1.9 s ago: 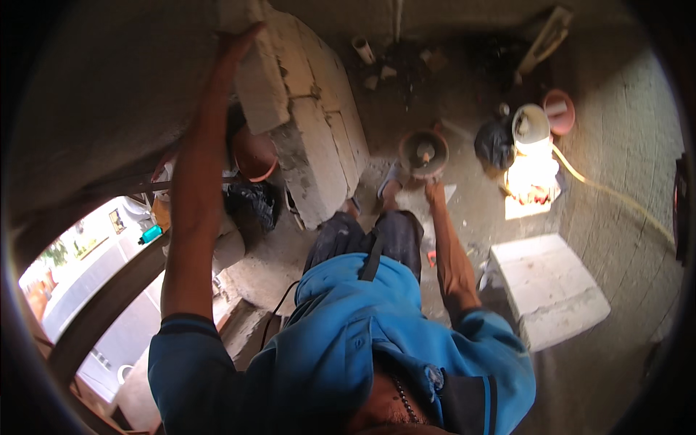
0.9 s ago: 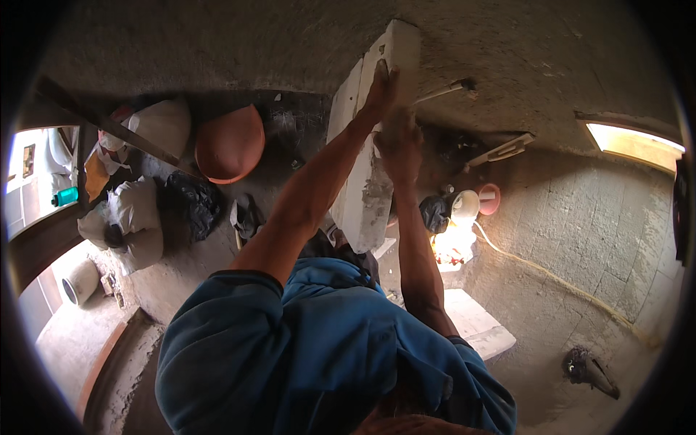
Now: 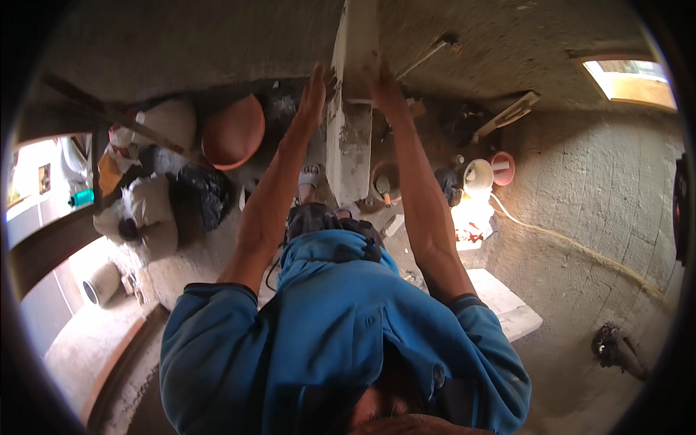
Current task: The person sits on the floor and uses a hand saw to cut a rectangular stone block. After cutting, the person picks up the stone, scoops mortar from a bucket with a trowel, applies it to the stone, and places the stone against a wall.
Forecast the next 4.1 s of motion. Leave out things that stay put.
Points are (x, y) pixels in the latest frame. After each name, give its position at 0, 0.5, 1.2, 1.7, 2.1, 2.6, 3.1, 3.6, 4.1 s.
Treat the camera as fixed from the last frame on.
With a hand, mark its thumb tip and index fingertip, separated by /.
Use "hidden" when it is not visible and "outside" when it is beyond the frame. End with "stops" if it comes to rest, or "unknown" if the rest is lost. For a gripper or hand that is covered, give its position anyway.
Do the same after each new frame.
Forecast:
narrow rectangular stone block: (359, 49) (362, 57) (363, 52) (364, 57) (322, 31) (327, 31) (318, 29) (330, 36) (331, 22)
left hand: (319, 62)/(329, 65) (353, 75)/(355, 81) (352, 77)/(349, 78) (384, 45)/(356, 33) (352, 30)/(316, 2) (358, 23)/(331, 16) (350, 12)/(334, 7) (350, 32)/(343, 24) (335, 29)/(340, 11)
right hand: (358, 75)/(377, 61) (371, 77)/(376, 77) (370, 79)/(370, 76) (428, 165)/(427, 159) (373, 231)/(370, 233) (384, 199)/(389, 199) (384, 200)/(389, 200) (387, 207)/(392, 207) (381, 198)/(385, 196)

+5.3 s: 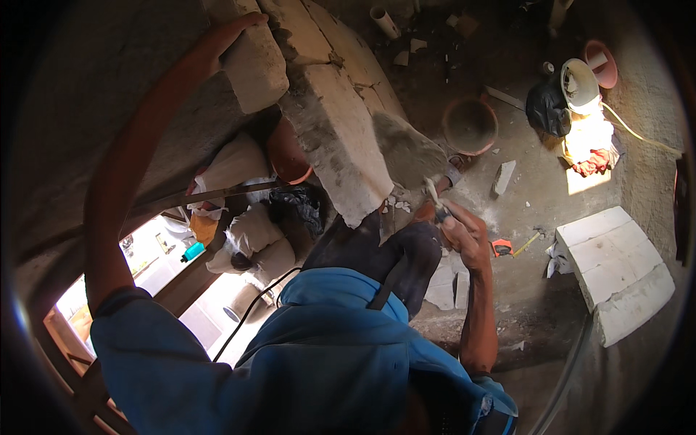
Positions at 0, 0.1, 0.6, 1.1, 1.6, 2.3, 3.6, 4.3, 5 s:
narrow rectangular stone block: (250, 57) (240, 68) (250, 63) (252, 57) (246, 40) (227, 39) (244, 40) (244, 40) (246, 23)
trowel with orange handle: (413, 161) (383, 134) (383, 127) (479, 184) (470, 148) (466, 136) stops
hammer with yellow handle: (529, 243) (529, 243) (529, 243) (529, 243) (529, 243) (529, 243) (547, 236) (500, 142) outside
left hand: (266, 16)/(259, 23) (250, 21)/(246, 27) (264, 17)/(245, 19) (264, 13)/(230, 20) (236, 62)/(229, 11) (210, 43)/(202, 2) (348, 315)/(346, 316) (229, 83)/(248, 73) (272, 49)/(285, 58)
right hand: (448, 221)/(438, 206) (423, 196)/(424, 172) (445, 158)/(431, 135) (478, 228)/(488, 216) (466, 162)/(463, 162) (449, 272)/(451, 276) (537, 247)/(540, 246) (507, 166)/(500, 170) outside

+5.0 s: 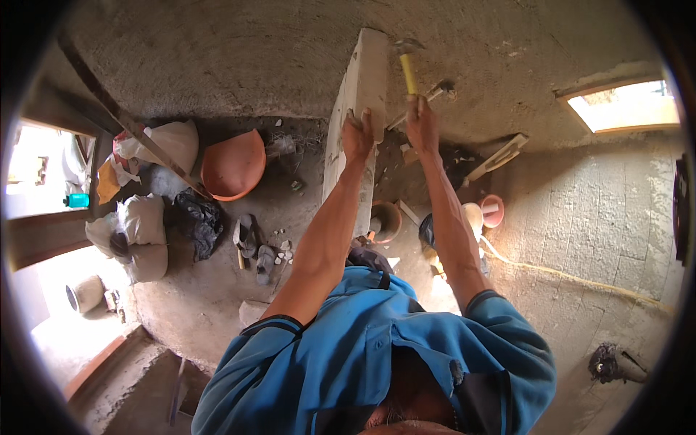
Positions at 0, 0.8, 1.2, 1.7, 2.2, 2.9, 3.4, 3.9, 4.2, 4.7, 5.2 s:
narrow rectangular stone block: (372, 85) (368, 110) (369, 98) (367, 114) (368, 120) stops
trowel with orange handle: (374, 227) (374, 227) (374, 227) (374, 227) (374, 227) (374, 227) (374, 227) (392, 224) (399, 225) (417, 229) (432, 279)
hammer with yellow handle: (409, 72) (415, 175) (386, 161) (404, 196) (428, 270) (410, 269) (403, 271) stops
orange mortar bucket: (383, 222) (383, 222) (383, 222) (383, 222) (383, 222) (383, 222) (386, 223) (379, 223) (387, 221) (410, 226) (440, 256)
left hand: (367, 110)/(352, 115) (323, 111)/(322, 112) (366, 113)/(354, 113) (365, 112)/(348, 111) (341, 127)/(333, 118) (357, 224)/(348, 224) (366, 222)/(362, 217) (368, 227)/(364, 225) (376, 225)/(372, 219) (386, 240)/(376, 236) (406, 274)/(423, 249)
right hand: (409, 97)/(413, 103) (439, 194)/(440, 178) (417, 177)/(416, 163) (422, 223)/(423, 217) (427, 278)/(419, 282) (402, 281)/(406, 280) (385, 243)/(386, 245) (390, 226)/(389, 233) (385, 224)/(385, 224) (427, 255)/(426, 238) (433, 287)/(433, 288)

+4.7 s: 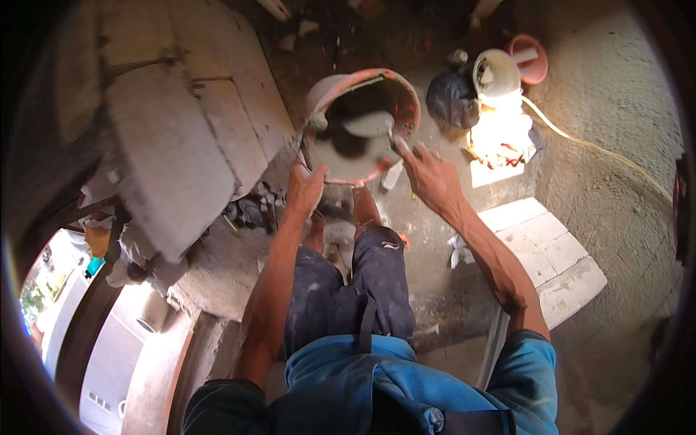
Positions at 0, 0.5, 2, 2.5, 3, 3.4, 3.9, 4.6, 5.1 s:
trowel with orange handle: (373, 126) (335, 309) (145, 254) (168, 280) (169, 277) (145, 331) (167, 319) (110, 156) (77, 72)
orange mortar bucket: (360, 125) (241, 369) (165, 315) (172, 315) (176, 312) (158, 335) (136, 358) (143, 317) (196, 330)
left hand: (324, 165)/(314, 161) (242, 339)/(198, 326) (191, 321)/(183, 311) (194, 321)/(191, 310) (197, 317)/(189, 302) (178, 334)/(170, 313) (162, 346)/(140, 324) (187, 331)/(179, 316) (238, 344)/(237, 338)
right hand: (413, 168)/(400, 138) (345, 336)/(362, 319) (173, 292)/(184, 274) (201, 319)/(204, 297) (210, 319)/(211, 296) (207, 385)/(202, 346) (187, 344)/(191, 315) (94, 118)/(145, 78) unknown

